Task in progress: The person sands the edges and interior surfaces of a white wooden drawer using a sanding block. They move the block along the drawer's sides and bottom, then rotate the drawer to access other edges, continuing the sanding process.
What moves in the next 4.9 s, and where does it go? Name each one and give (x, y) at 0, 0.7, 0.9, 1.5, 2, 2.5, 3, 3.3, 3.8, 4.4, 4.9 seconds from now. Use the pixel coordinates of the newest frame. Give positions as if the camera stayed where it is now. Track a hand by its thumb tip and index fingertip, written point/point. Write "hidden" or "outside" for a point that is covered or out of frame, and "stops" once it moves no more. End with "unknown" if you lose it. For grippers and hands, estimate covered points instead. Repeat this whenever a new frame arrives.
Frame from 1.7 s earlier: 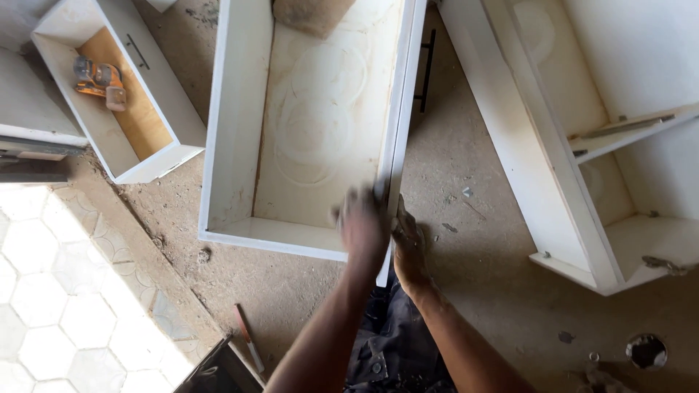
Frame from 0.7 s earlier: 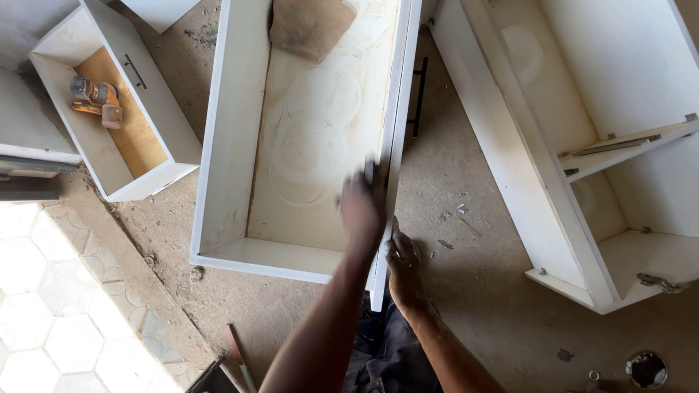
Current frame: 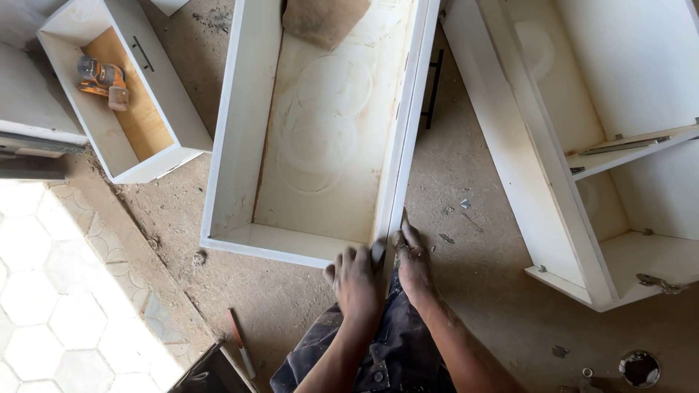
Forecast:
folded gray sandpaper: (378, 252) (382, 204) (385, 173) (401, 91) (396, 102) (394, 120) outside outside outside outside outside
left hand: (391, 249)/(374, 267) (390, 208)/(380, 222) (391, 176)/(383, 191) (411, 89)/(400, 105) (410, 115)/(395, 115) (401, 117)/(391, 133) outside/(417, 5) outside outside outside outside
right hand: (397, 232)/(402, 209) (422, 165)/(429, 160) (436, 91)/(450, 85) (420, 68)/(448, 55) (416, 73)/(443, 61) (421, 67)/(448, 52) outside outside outside outside outside

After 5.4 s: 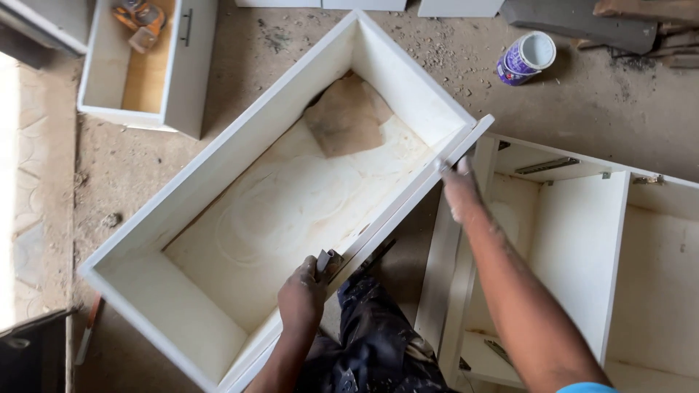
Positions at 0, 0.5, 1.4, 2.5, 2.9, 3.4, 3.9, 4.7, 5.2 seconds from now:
folded gray sandpaper: (328, 263) (265, 359) (481, 139) (424, 189) (316, 313) (361, 273) (308, 312) (302, 328) outside
left hand: (334, 266)/(318, 276) (276, 363)/(258, 369) (372, 307)/(348, 272) (251, 373)/(197, 384) (241, 373)/(231, 380) (231, 388)/(226, 376) (235, 390)/(230, 375) outside/(220, 392) outside/(227, 370)
right hand: (437, 161)/(466, 155) (272, 377)/(291, 335) (489, 145)/(493, 140) (431, 212)/(432, 209) (314, 314)/(316, 309) (343, 296)/(333, 283) (301, 332)/(294, 320) (299, 354)/(292, 336) outside

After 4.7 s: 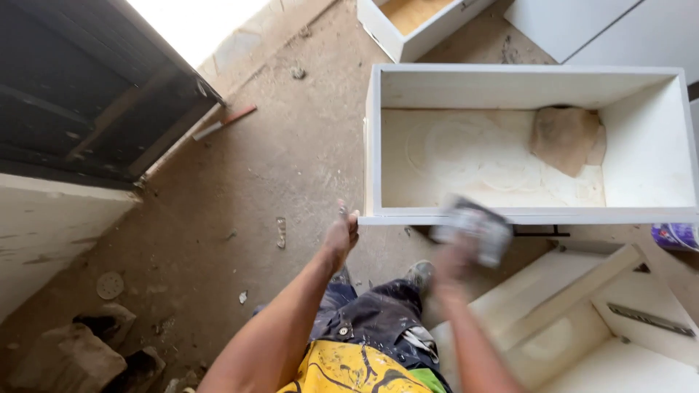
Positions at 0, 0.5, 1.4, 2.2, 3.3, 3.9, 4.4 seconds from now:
folded gray sandpaper: (473, 229) (370, 237) (439, 238) (411, 242) (504, 225) (585, 232) (581, 228)
left hand: (341, 206)/(356, 225) (316, 205)/(360, 218) (342, 214)/(357, 238) (357, 227)/(353, 225) (428, 231)/(428, 228) (431, 226)/(430, 230) (405, 244)/(390, 215)
right hand: (453, 244)/(453, 230) (370, 250)/(367, 242) (421, 257)/(427, 250) (406, 247)/(403, 243) (532, 237)/(540, 226) (560, 246)/(557, 229) (564, 242)/(562, 224)

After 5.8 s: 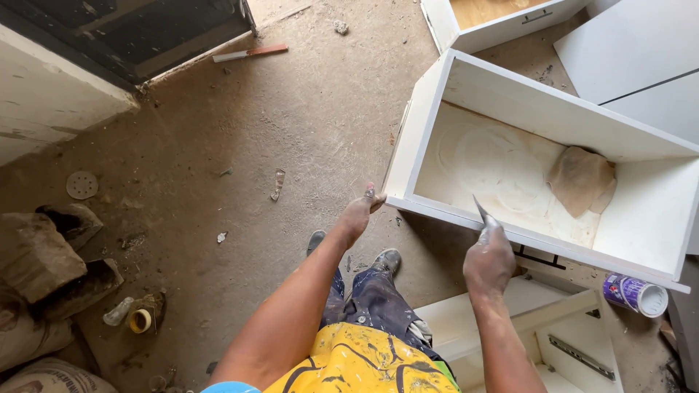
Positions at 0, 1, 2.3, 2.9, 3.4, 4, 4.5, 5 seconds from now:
folded gray sandpaper: (486, 221) (406, 223) (392, 218) (406, 218) (395, 211) (391, 211) (427, 230) (519, 263)
left hand: (371, 187)/(386, 195) (377, 187)/(390, 194) (382, 185)/(391, 196) (379, 183)/(389, 193) (380, 183)/(389, 193) (375, 185)/(386, 194) (388, 190)/(390, 198) (438, 246)/(436, 214)
right hand: (483, 238)/(483, 231) (400, 200)/(417, 203) (394, 204)/(406, 206) (404, 204)/(413, 207) (395, 196)/(402, 202) (385, 197)/(402, 203) (424, 214)/(438, 218) (528, 263)/(547, 263)

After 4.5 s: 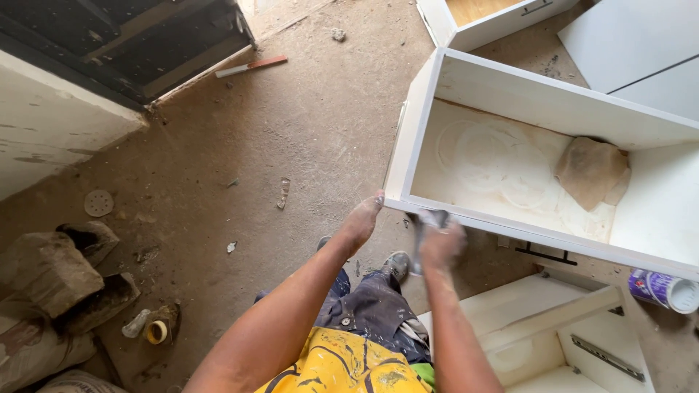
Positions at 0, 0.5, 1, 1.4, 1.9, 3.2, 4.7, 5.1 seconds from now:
folded gray sandpaper: (427, 231) (524, 261) (575, 215) (506, 220) (514, 214) (483, 215) (573, 239) (586, 246)
left hand: (384, 193)/(388, 200) (439, 247)/(436, 214) (497, 245)/(506, 217) (466, 240)/(457, 210) (456, 217)/(439, 200) (407, 200)/(381, 191) (464, 221)/(451, 202) (470, 222)/(456, 202)
right hand: (423, 215)/(438, 218) (532, 261)/(553, 260) (579, 223)/(583, 223) (524, 235)/(510, 224) (514, 228)/(513, 205) (480, 213)/(486, 213) (582, 247)/(573, 236) (608, 262)/(600, 252)

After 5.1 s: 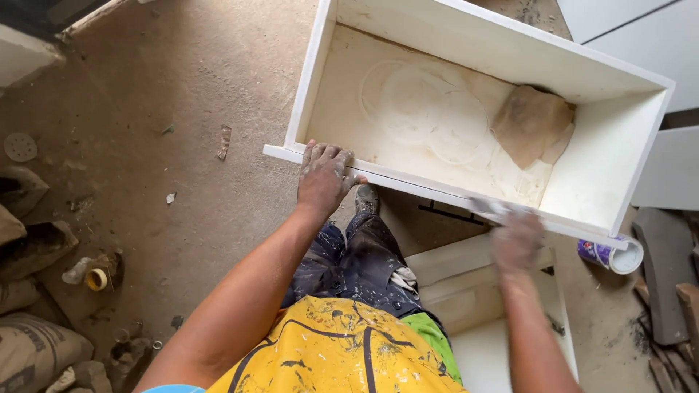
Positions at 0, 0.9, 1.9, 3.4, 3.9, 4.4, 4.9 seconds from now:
folded gray sandpaper: (497, 211) (504, 211) (570, 215) (406, 222) (457, 252) (447, 230) (493, 234)
left hand: (363, 180)/(353, 157) (437, 204)/(437, 183) (462, 229)/(461, 195) (336, 212)/(356, 181) (380, 238)/(396, 203) (376, 237)/(388, 193) (380, 237)/(390, 190)
right hand: (514, 227)/(509, 217) (504, 225)/(509, 216) (577, 233)/(575, 224) (407, 233)/(417, 229) (470, 245)/(481, 258) (460, 209)/(477, 221) (486, 213)/(498, 226)

